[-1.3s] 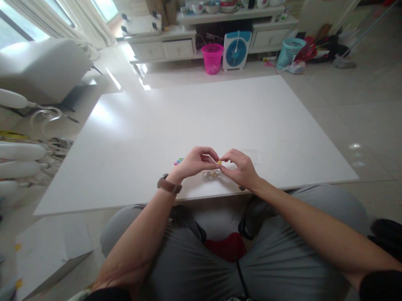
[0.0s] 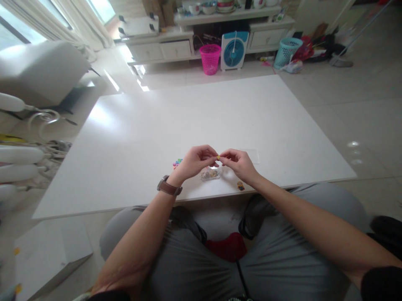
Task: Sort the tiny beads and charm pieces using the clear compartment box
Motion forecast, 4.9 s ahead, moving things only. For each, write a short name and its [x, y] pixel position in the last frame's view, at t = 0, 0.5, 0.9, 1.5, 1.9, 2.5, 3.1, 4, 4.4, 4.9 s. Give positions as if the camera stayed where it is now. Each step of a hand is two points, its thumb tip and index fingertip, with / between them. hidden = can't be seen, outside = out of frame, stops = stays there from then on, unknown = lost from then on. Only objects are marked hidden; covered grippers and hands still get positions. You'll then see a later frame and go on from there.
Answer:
small yellow charm: [219, 158] [217, 158] [217, 160] [217, 159] [218, 158] [205, 159] [205, 166] stops
left hand: [221, 160]/[217, 159] [219, 162]/[216, 160] [220, 162]/[218, 162] [217, 160]/[217, 160] [219, 162]/[221, 158] [203, 160]/[206, 160] [202, 167]/[204, 169] [201, 164]/[202, 165] stops

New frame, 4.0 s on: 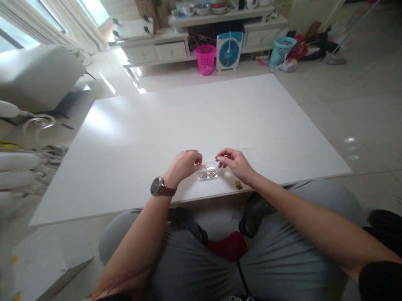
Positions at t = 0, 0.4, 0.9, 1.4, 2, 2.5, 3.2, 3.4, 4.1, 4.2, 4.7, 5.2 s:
small pink-purple bead: hidden hidden hidden [183, 163] [184, 163] [185, 160] [204, 166] stops
left hand: [200, 165]/[200, 166] [201, 166]/[202, 165] [202, 165]/[203, 165] [179, 158]/[181, 159] [180, 163]/[183, 161] [183, 163]/[186, 163] [204, 166]/[204, 169] stops
right hand: [217, 158]/[217, 160] [216, 160]/[216, 161] [215, 160]/[215, 162] [218, 175]/[216, 163] [222, 183]/[218, 166] [222, 178]/[220, 167] stops

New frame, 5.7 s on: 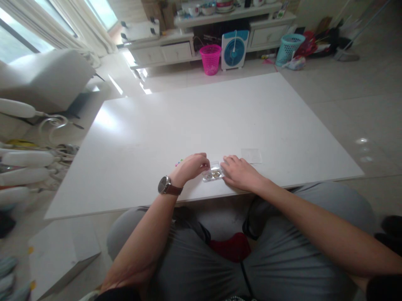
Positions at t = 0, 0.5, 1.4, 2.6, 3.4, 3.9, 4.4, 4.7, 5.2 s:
left hand: [207, 167]/[209, 171] [206, 166]/[205, 165] [208, 166]/[207, 165] [203, 165]/[205, 164] [204, 165]/[205, 165] [206, 163]/[205, 165] [198, 158]/[199, 161] [182, 154]/[182, 156] [183, 162]/[187, 159]

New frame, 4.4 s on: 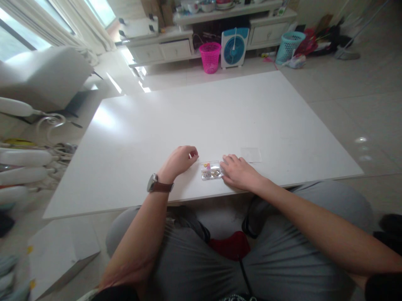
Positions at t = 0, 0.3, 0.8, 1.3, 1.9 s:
left hand: [196, 157]/[198, 159] [181, 153]/[181, 155] [181, 160]/[186, 158] [184, 165]/[189, 160] [189, 168]/[199, 160]

